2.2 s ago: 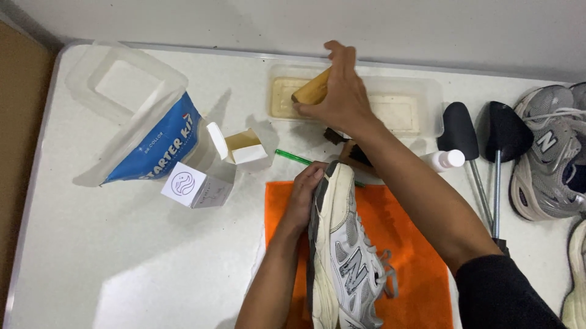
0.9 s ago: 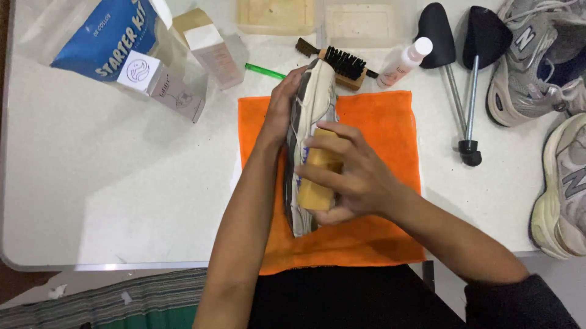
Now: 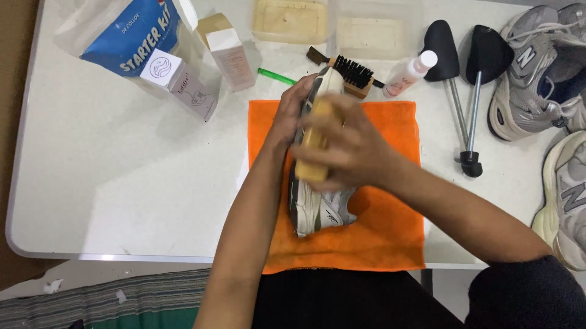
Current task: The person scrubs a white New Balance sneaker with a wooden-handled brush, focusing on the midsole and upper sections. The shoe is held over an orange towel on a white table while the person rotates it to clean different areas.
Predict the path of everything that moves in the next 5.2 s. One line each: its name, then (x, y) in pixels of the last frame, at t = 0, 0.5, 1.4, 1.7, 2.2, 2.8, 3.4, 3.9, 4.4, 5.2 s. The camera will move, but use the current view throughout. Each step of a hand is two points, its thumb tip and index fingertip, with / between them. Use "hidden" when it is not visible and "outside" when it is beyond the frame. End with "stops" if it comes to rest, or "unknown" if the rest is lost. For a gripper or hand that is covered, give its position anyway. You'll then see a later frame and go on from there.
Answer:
wooden brush with blue bristles: (318, 140) (314, 169) (320, 205) (322, 198) (320, 199) (330, 169) (329, 218) (331, 187) (360, 182) (322, 217)
right hand: (301, 176)/(291, 153) (303, 202)/(297, 184) (310, 240)/(305, 217) (308, 226)/(306, 209) (306, 228)/(300, 210) (323, 205)/(319, 181) (330, 247)/(327, 232) (328, 221)/(326, 202) (370, 235)/(364, 185) (315, 244)/(309, 223)

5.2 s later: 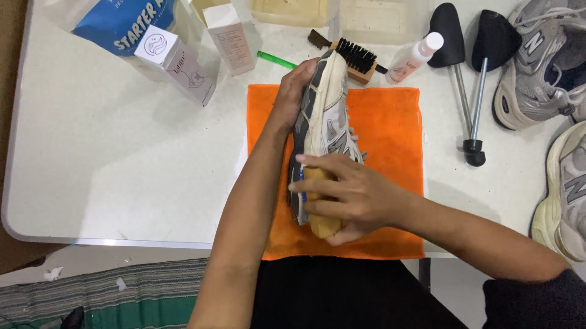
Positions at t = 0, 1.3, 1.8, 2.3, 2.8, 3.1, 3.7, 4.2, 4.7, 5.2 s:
white New Balance sneaker: (324, 137) (320, 143) (326, 153) (325, 152) (326, 149) (326, 151) (326, 157) (331, 156) (327, 156) (324, 156)
wooden brush with blue bristles: (320, 201) (317, 130) (323, 102) (336, 63) (343, 34) (343, 34) (354, 49) (374, 39) (352, 27) (342, 45)
left hand: (314, 65)/(330, 61) (322, 75)/(336, 63) (319, 65)/(339, 54) (313, 67)/(327, 60) (312, 70)/(324, 63) (309, 72)/(324, 63) (309, 78)/(326, 60) (312, 86)/(328, 65) (305, 76)/(328, 62) (303, 76)/(326, 65)
right hand: (313, 229)/(308, 207) (304, 174)/(284, 146) (311, 151)/(296, 117) (321, 88)/(306, 59) (334, 41)/(320, 13) (334, 44)/(323, 11) (335, 84)/(324, 35) (360, 59)/(351, 7) (335, 42)/(339, 1) (328, 61)/(321, 22)

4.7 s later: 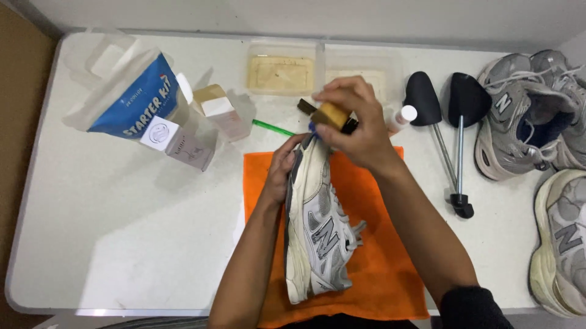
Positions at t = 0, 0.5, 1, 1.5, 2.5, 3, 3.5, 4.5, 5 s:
white New Balance sneaker: (317, 221) (314, 220) (315, 220) (314, 222) (314, 223) (313, 223) (316, 227) (316, 234) (315, 225)
wooden brush with blue bristles: (329, 118) (320, 133) (324, 118) (325, 122) (326, 114) (329, 115) (321, 147) (303, 189) (321, 144)
right hand: (315, 131)/(315, 97) (309, 148)/(301, 113) (315, 128)/(312, 100) (315, 131)/(309, 102) (321, 114)/(315, 92) (319, 120)/(315, 101) (304, 169)/(298, 144) (295, 236)/(282, 209) (301, 180)/(297, 145)

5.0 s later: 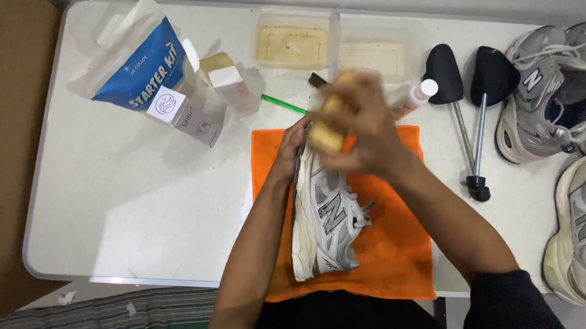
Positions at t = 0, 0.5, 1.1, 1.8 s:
wooden brush with blue bristles: (333, 116) (326, 108) (321, 134) (349, 80)
right hand: (311, 154)/(308, 117) (305, 141)/(302, 108) (310, 184)/(296, 144) (352, 88)/(335, 58)

